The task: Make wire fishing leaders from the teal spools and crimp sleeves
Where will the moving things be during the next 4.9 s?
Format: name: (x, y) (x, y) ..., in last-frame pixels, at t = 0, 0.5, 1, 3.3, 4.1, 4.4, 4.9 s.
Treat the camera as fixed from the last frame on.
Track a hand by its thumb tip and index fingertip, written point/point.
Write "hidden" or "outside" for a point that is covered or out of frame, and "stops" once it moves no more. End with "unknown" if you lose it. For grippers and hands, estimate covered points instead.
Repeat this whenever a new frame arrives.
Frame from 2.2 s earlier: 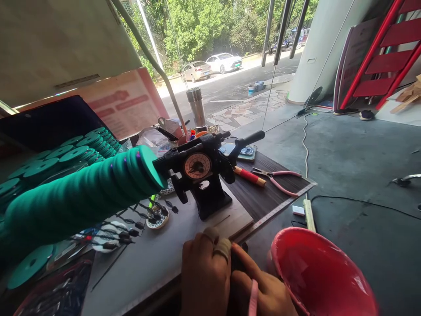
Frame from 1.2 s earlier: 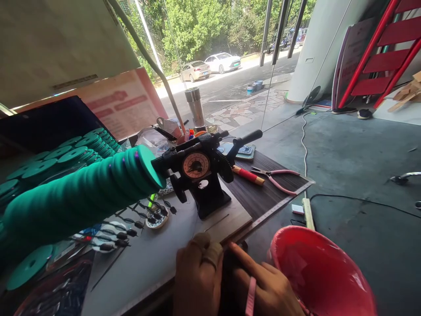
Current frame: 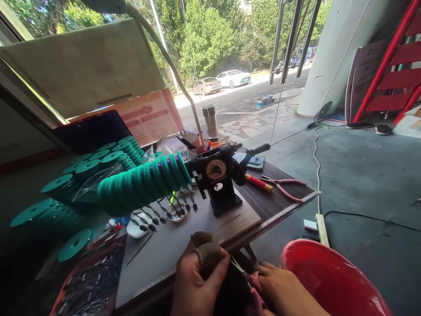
pink-handled scissors: (252, 283) (250, 285) (252, 281) (267, 285) (264, 283) (264, 285) (276, 288)
left hand: (229, 253)/(227, 256) (228, 256)/(227, 259) (232, 258)/(232, 264) (233, 236)/(239, 237) (232, 239)/(237, 237) (227, 244)/(229, 240) (228, 243)/(230, 242)
right hand: (256, 297)/(257, 296) (255, 301)/(259, 302) (258, 283)/(265, 301) (248, 270)/(248, 277) (251, 267)/(256, 275) (251, 268)/(255, 274) (249, 277)/(257, 270)

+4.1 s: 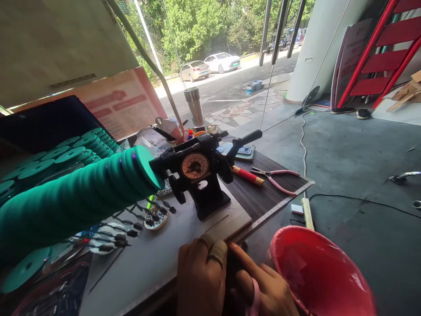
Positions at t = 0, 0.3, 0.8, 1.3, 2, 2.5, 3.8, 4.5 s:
pink-handled scissors: (255, 299) (254, 302) (269, 305) (238, 294) (242, 287) (238, 285) hidden (256, 296)
left hand: (218, 249)/(224, 246) (212, 255)/(214, 250) (212, 256)/(215, 254) (208, 299)/(203, 308) (141, 277)/(183, 256) (161, 283)/(190, 256) (215, 252)/(219, 251) (220, 247)/(221, 242)
right hand: (239, 282)/(245, 287) (240, 282)/(245, 285) (237, 296)/(247, 281) outside outside/(198, 302) (198, 310)/(198, 297) unknown

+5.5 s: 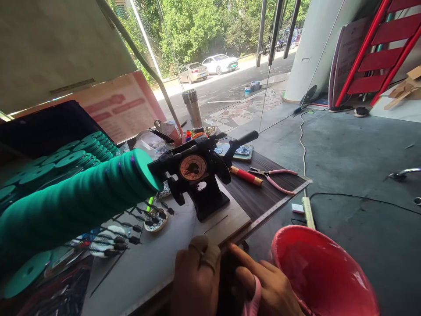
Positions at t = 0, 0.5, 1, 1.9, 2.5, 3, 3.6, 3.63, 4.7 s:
pink-handled scissors: (254, 299) (239, 284) (235, 286) (215, 279) (240, 262) (245, 281) (251, 300) stops
left hand: (212, 255)/(213, 247) (208, 273)/(206, 272) (200, 296)/(197, 294) (158, 293)/(192, 266) (214, 286)/(217, 287) (215, 254)/(219, 251) (219, 251)/(222, 246) (219, 250)/(222, 246) (210, 256)/(214, 244)
right hand: (242, 276)/(243, 279) outside/(244, 296) (241, 301)/(246, 308) outside/(193, 304) (219, 303)/(226, 289) unknown

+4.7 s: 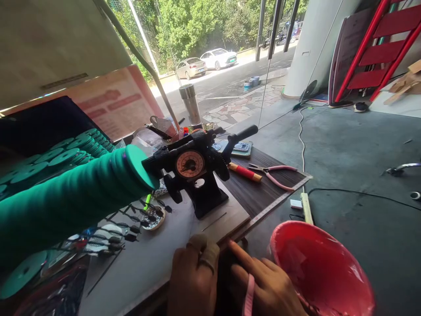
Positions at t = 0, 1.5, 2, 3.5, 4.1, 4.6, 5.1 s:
pink-handled scissors: (249, 296) hidden (236, 290) (235, 255) (243, 259) (259, 243) (254, 267)
left hand: (208, 255)/(212, 242) (194, 300)/(193, 291) (198, 302)/(197, 303) unknown

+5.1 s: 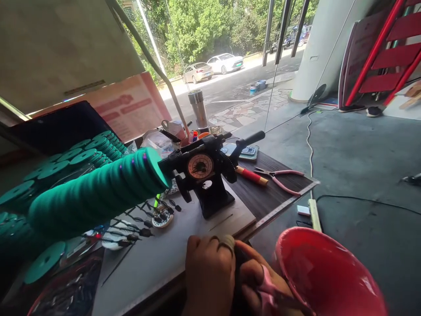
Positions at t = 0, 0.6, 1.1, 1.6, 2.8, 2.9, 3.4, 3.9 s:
pink-handled scissors: (261, 268) (255, 289) (255, 290) (251, 292) (256, 284) stops
left hand: (224, 243)/(231, 253) (225, 244)/(232, 247) (223, 251)/(229, 250) (221, 252)/(227, 250) (224, 246)/(228, 246) (225, 245)/(229, 244) (224, 246)/(230, 242) (221, 251)/(226, 244)

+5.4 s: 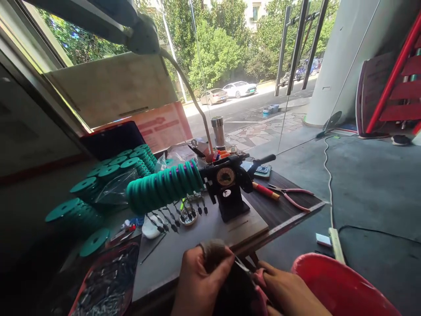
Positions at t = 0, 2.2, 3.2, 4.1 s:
pink-handled scissors: (254, 276) (265, 222) stops
left hand: (237, 253)/(235, 257) outside outside (182, 313)/(186, 304)
right hand: (261, 290)/(262, 296) (185, 278)/(189, 283) outside (209, 222)/(214, 222)

